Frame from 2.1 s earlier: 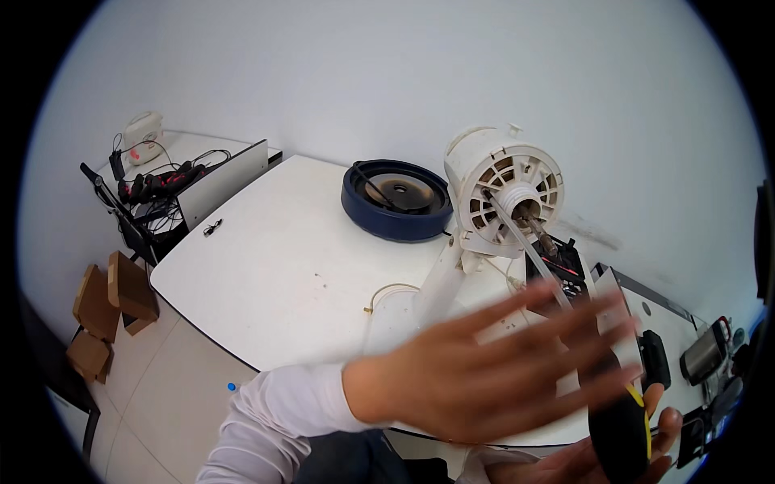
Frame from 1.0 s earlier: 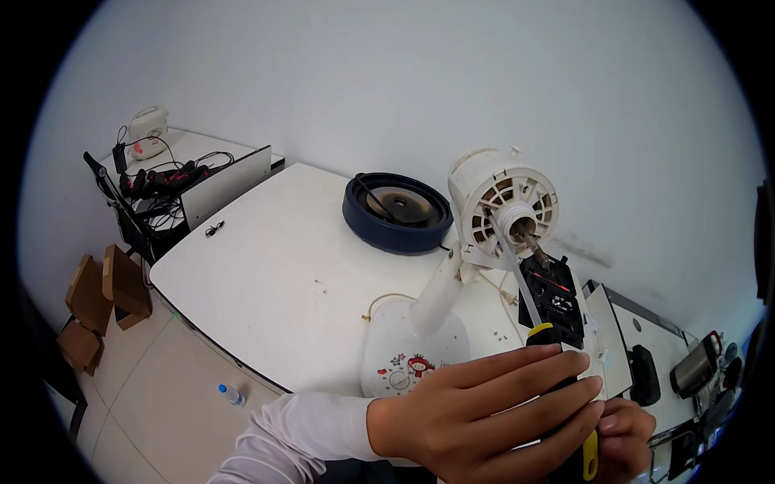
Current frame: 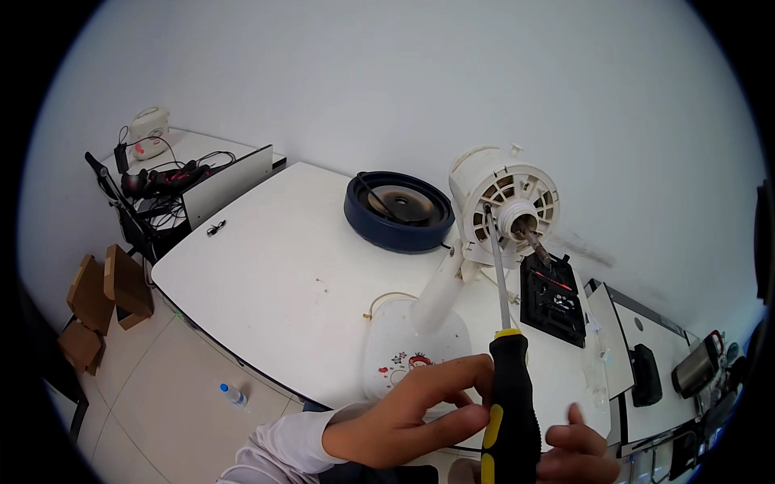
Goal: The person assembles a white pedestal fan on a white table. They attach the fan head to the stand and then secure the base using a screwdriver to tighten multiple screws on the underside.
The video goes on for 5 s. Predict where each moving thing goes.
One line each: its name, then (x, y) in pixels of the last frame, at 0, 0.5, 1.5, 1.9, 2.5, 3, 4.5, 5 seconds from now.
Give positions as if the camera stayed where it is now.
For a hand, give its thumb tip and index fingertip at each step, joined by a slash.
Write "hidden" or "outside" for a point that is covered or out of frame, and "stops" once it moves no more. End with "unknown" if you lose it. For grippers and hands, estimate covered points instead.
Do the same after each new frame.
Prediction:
black and yellow screwdriver: (509, 336) (517, 334) (522, 327) (534, 338) (540, 336) (529, 339) (530, 349) (531, 351)
left hand: (487, 427)/(511, 388) (511, 437)/(533, 393) (518, 387)/(537, 366) (538, 392)/(552, 364) (548, 384)/(552, 345) (537, 362)/(549, 341) (537, 353)/(546, 335) (525, 358)/(541, 336)
right hand: (465, 470)/outside (462, 473)/outside (486, 481)/outside (492, 469)/(587, 483) (497, 473)/outside (488, 453)/outside (509, 445)/(554, 479) (523, 449)/(573, 433)

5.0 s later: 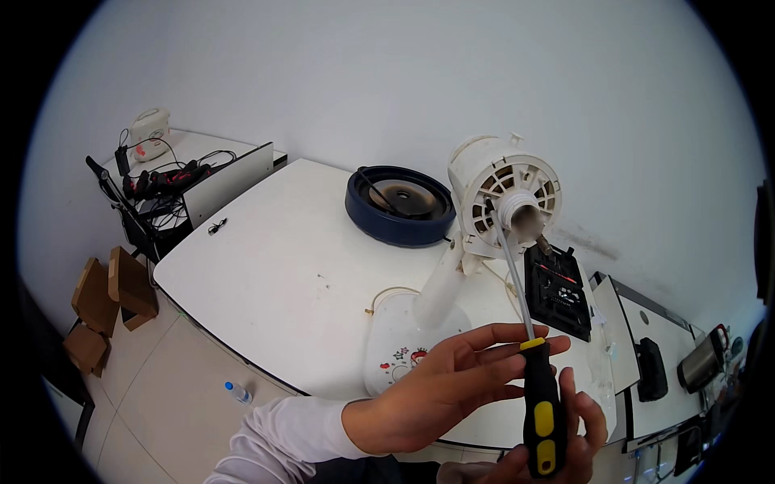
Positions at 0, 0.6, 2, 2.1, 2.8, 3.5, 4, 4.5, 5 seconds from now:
black and yellow screwdriver: (533, 346) (508, 344) (514, 423) (515, 423) (516, 394) (516, 395) (517, 398) (526, 404) (537, 401)
small metal screw: hidden (488, 203) (503, 336) (502, 339) (504, 338) (506, 343) (501, 345) hidden hidden
left hand: (526, 354)/(543, 330) (514, 344)/(545, 341) (464, 387)/(479, 364) (462, 382)/(476, 359) (477, 347)/(496, 330) (477, 352)/(497, 337) (479, 352)/(500, 340) (480, 349)/(495, 324) (524, 333)/(561, 304)
right hand: (523, 450)/(576, 434) (462, 455)/(474, 464) (509, 456)/(522, 434) (510, 455)/(523, 434) (518, 415)/(528, 399) (519, 415)/(527, 401) (529, 413)/(524, 402) (534, 423)/(533, 410) (531, 423)/(543, 409)

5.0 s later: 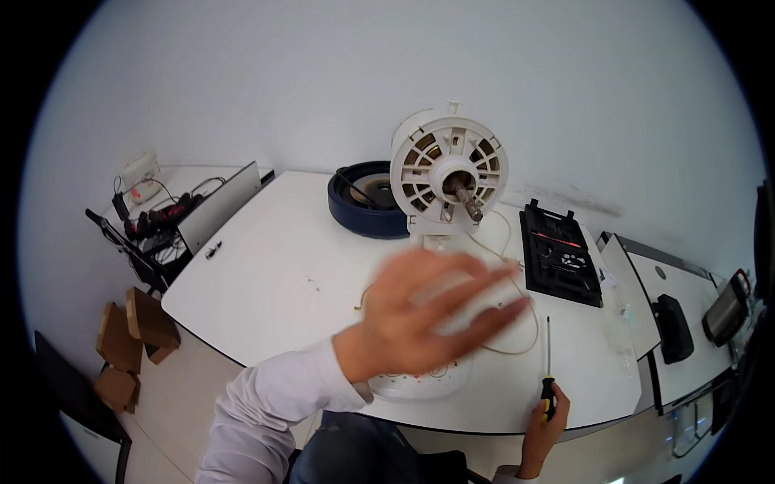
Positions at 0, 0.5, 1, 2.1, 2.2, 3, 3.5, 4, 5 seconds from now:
white pedestal fan: (434, 244) (437, 257) (430, 262) (427, 265) (428, 265) (426, 270) (425, 273) (424, 275) (423, 251)
left hand: (493, 312)/(515, 277) (453, 234)/(450, 120) (454, 229)/(439, 118) (457, 230)/(428, 108) (457, 233)/(421, 106) (456, 240)/(414, 128) (459, 240)/(409, 134) (459, 246)/(399, 135) (450, 265)/(429, 232)

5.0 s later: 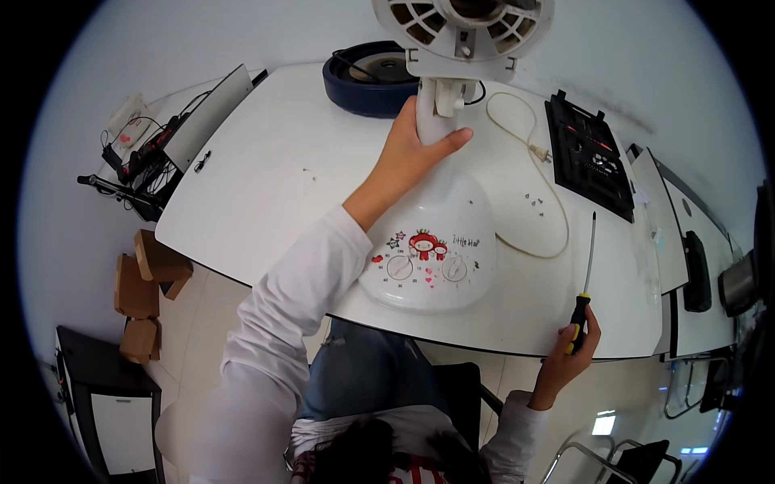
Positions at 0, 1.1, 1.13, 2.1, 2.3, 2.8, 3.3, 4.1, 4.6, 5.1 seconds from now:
black and yellow screwdriver: (584, 295) (580, 297) (581, 297) (478, 287) (474, 286) (480, 306) (470, 319) (469, 328) (466, 320) (462, 313)
white pedestal fan: (436, 127) (406, 145) (404, 145) (411, 144) (411, 146) (407, 151) (392, 149) (339, 141) (331, 148) (322, 153)
left hand: (470, 138)/(442, 101) (409, 169)/(432, 133) (406, 170)/(432, 133) (372, 126)/(351, 112) (373, 130)/(347, 121) (371, 135)/(356, 139) (423, 183)/(420, 164) (362, 146)/(367, 139) (349, 156)/(364, 155) (337, 155)/(370, 166)
right hand: (575, 326)/(587, 311) (571, 332)/(584, 314) (571, 332)/(585, 314) (480, 324)/(501, 297) (474, 322)/(494, 295) (487, 335)/(491, 316) (475, 349)/(479, 328) (461, 357)/(475, 330) (458, 354)/(473, 323) (451, 348)/(467, 318)

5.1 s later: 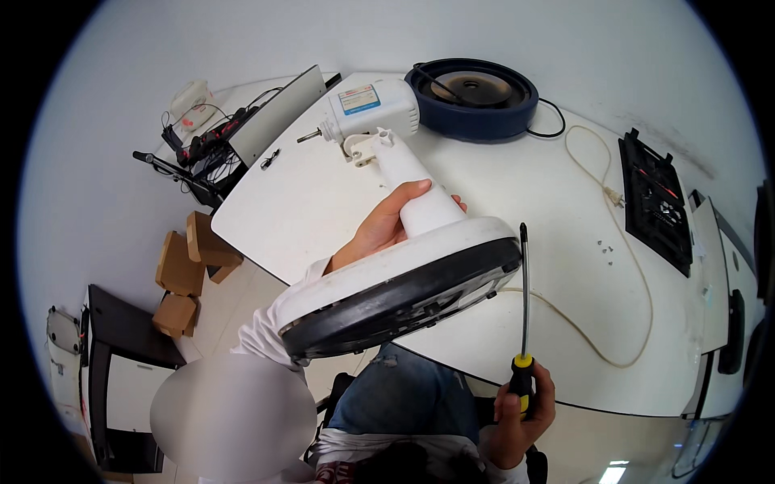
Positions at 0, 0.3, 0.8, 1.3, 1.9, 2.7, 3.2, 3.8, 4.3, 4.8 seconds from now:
black and yellow screwdriver: (523, 358) (514, 359) (512, 355) (485, 365) (491, 365) (511, 375) (516, 372) (510, 373) (505, 374) (518, 364)
white pedestal fan: (407, 175) (392, 175) (396, 172) (398, 181) (393, 203) (398, 181) (404, 175) (415, 170) (428, 172) (392, 173)
left hand: (424, 180)/(455, 195) (400, 174)/(432, 187) (356, 185)/(388, 192) (333, 177)/(368, 180) (346, 285)/(331, 234) (346, 336)/(349, 267) (368, 323)/(351, 263) (371, 326)/(358, 275) (383, 333)/(359, 268) (390, 310)/(359, 235)
right hand: (507, 392)/(526, 363) (499, 391)/(521, 361) (498, 389)/(522, 355) (486, 406)/(501, 372) (500, 411)/(505, 374) (513, 419)/(524, 376) (518, 406)/(521, 373) (506, 407)/(526, 364) (508, 403)/(522, 365) (518, 404)/(535, 360)

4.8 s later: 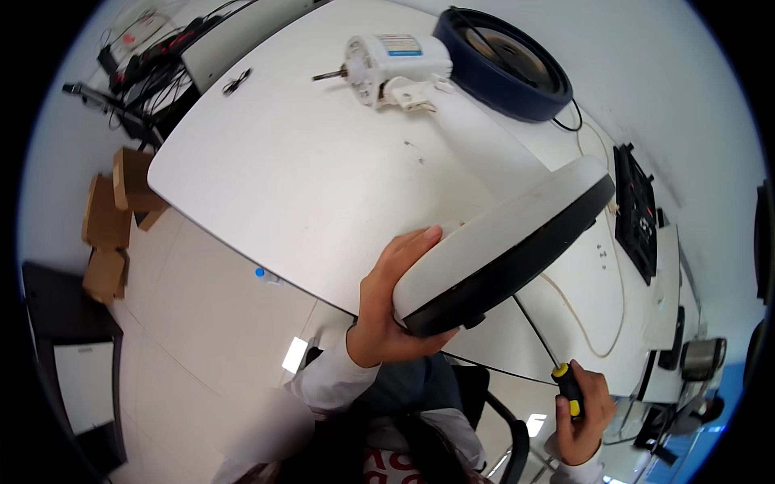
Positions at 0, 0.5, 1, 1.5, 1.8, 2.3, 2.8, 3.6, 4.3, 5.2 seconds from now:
black and yellow screwdriver: (559, 369) (588, 388) (583, 394) (600, 398) (592, 405) (599, 405) (593, 406) (520, 407) (553, 383) (544, 402)
white pedestal fan: (487, 155) (458, 168) (455, 175) (461, 172) (457, 167) (467, 164) (470, 155) (507, 200) (520, 208) (526, 201)
left hand: (456, 326)/(431, 232) (477, 310)/(438, 231) (473, 312)/(442, 238) (454, 311)/(486, 288) (468, 316)/(500, 296) (487, 307)/(507, 295) (484, 302)/(498, 287) (443, 264)/(394, 205) (467, 257)/(448, 185) (456, 266)/(437, 201)
right hand: (561, 403)/(575, 367) (579, 417)/(603, 383) (573, 427)/(599, 388) (595, 431)/(618, 396) (589, 439)/(610, 396) (587, 434)/(613, 399) (571, 437)/(608, 412) (529, 476)/(562, 439) (569, 441)/(598, 402) (546, 478)/(598, 443)

